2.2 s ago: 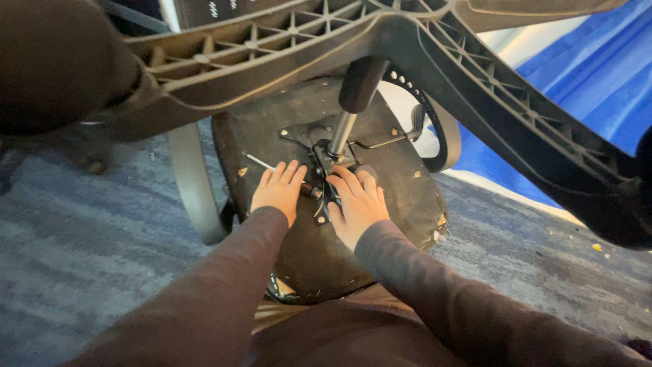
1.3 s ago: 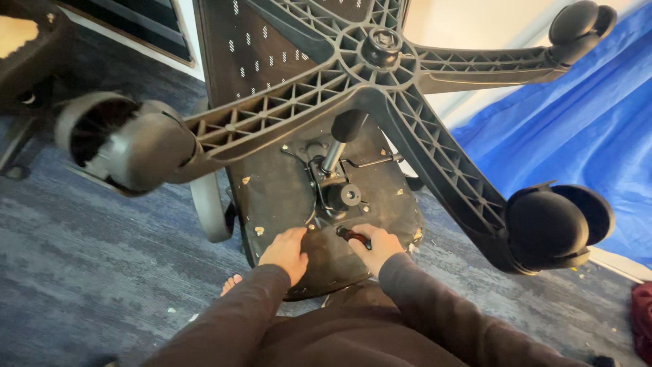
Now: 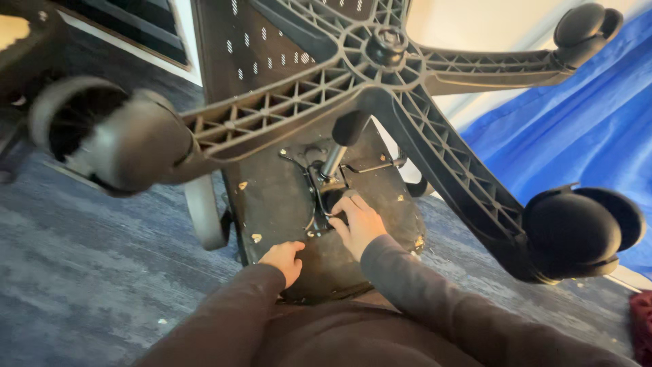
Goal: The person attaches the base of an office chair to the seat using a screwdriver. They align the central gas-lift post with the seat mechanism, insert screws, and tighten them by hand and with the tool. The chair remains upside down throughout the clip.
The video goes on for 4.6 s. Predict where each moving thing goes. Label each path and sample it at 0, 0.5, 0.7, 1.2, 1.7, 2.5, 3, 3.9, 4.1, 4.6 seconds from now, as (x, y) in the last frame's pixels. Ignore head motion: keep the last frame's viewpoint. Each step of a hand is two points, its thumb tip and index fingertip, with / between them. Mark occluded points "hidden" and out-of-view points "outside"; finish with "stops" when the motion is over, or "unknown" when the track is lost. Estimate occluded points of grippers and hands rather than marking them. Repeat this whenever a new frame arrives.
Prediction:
black-handled screwdriver: (335, 218) (320, 221) (320, 221) (325, 215) (323, 218) (331, 223) (330, 218) stops
left hand: (296, 260)/(302, 244) (327, 239)/(325, 217) (320, 230)/(322, 214) (328, 230)/(326, 207) (329, 234)/(324, 212) (333, 238)/(335, 215) (333, 231)/(330, 206) (333, 235)/(334, 215) (330, 228)/(332, 210) (335, 232)/(335, 207)
right hand: (333, 220)/(337, 212) (324, 227)/(324, 206) (326, 234)/(324, 215) (326, 221)/(335, 202) (325, 223)/(337, 206) (329, 230)/(341, 213) (331, 224)/(335, 208) (332, 226)/(343, 212) (335, 228)/(333, 208) (332, 225)/(332, 208)

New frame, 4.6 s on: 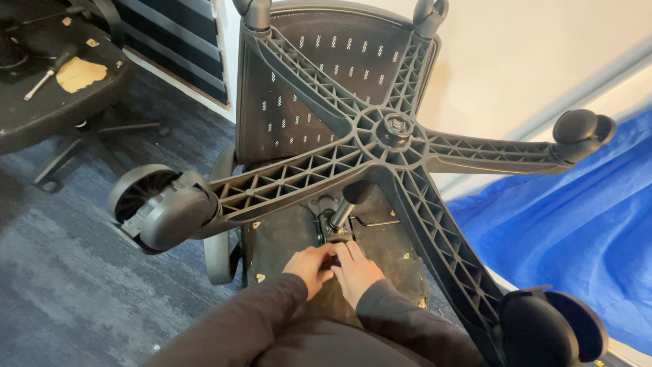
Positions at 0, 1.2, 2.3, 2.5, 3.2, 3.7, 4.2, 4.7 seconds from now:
left hand: (333, 277)/(336, 251) (333, 275)/(331, 255) (334, 279)/(336, 260) (333, 277)/(333, 253) (334, 273)/(336, 252) (332, 279)/(334, 259) (337, 283)/(340, 261) (334, 292)/(339, 262)
right hand: (331, 270)/(333, 253) (332, 274)/(331, 256) (327, 278)/(339, 259) (333, 274)/(332, 256) (333, 274)/(330, 257) (334, 278)/(337, 257) (334, 277)/(345, 262) (334, 283)/(347, 264)

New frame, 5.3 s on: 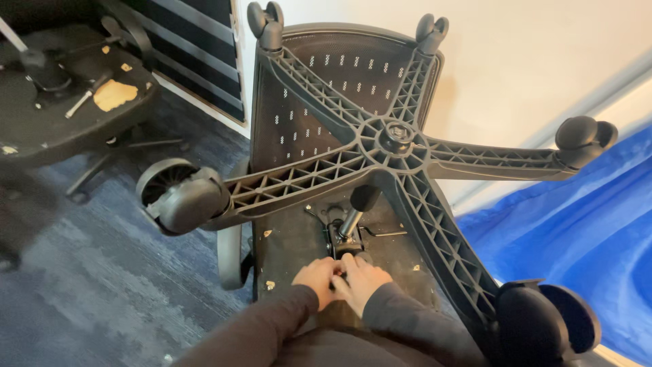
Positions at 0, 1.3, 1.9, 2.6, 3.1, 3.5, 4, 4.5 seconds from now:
black-handled screwdriver: (338, 278) (339, 276) (339, 279) (339, 275) (337, 272) (336, 274) (334, 273) (326, 269)
left hand: (344, 297)/(344, 272) (330, 285)/(342, 262) (341, 296)/(342, 276) (338, 288)/(342, 264) (336, 289)/(340, 264) (335, 291)/(340, 263) (333, 286)/(335, 264) (328, 280)/(326, 257)
right hand: (336, 281)/(346, 268) (336, 283)/(348, 267) (335, 290)/(349, 278) (336, 281)/(347, 264) (334, 282)/(347, 265) (332, 287)/(347, 269) (328, 288)/(337, 267) (323, 283)/(326, 260)

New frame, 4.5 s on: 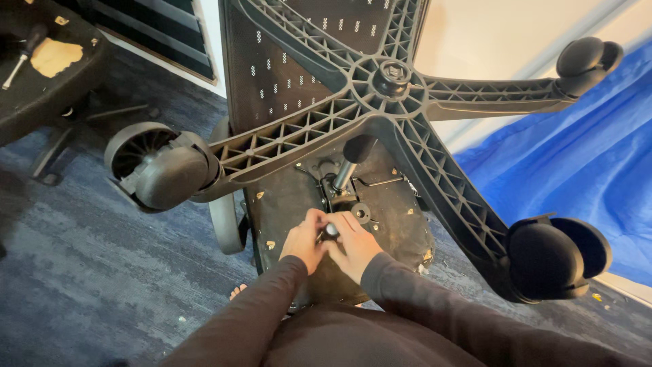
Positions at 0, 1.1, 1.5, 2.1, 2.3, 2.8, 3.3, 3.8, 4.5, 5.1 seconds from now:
left hand: (332, 243)/(326, 220) (331, 246)/(335, 227) (331, 247)/(331, 224) (337, 245)/(337, 222) (333, 246)/(339, 226) (338, 245)/(335, 221) (337, 245)/(332, 224) (335, 251)/(336, 227) (340, 249)/(340, 224) (342, 249)/(336, 230)
right hand: (328, 247)/(327, 224) (326, 251)/(333, 230) (328, 252)/(333, 230) (333, 239)/(338, 221) (334, 251)/(341, 230) (339, 245)/(333, 226) (331, 243)/(333, 223) (331, 247)/(341, 228) (333, 241)/(343, 223) (336, 253)/(336, 229)

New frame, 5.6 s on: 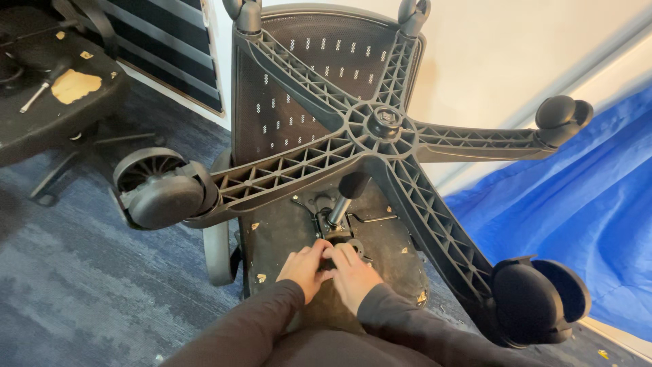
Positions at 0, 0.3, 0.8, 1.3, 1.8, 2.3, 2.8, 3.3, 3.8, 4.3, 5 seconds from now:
left hand: (329, 272)/(331, 251) (331, 275)/(332, 252) (331, 277)/(332, 253) (327, 276)/(332, 254) (331, 287)/(332, 261) (331, 283)/(336, 255) (330, 278)/(332, 260) (329, 276)/(332, 254) (334, 279)/(331, 254) (332, 280)/(335, 258) (333, 274)/(336, 253)

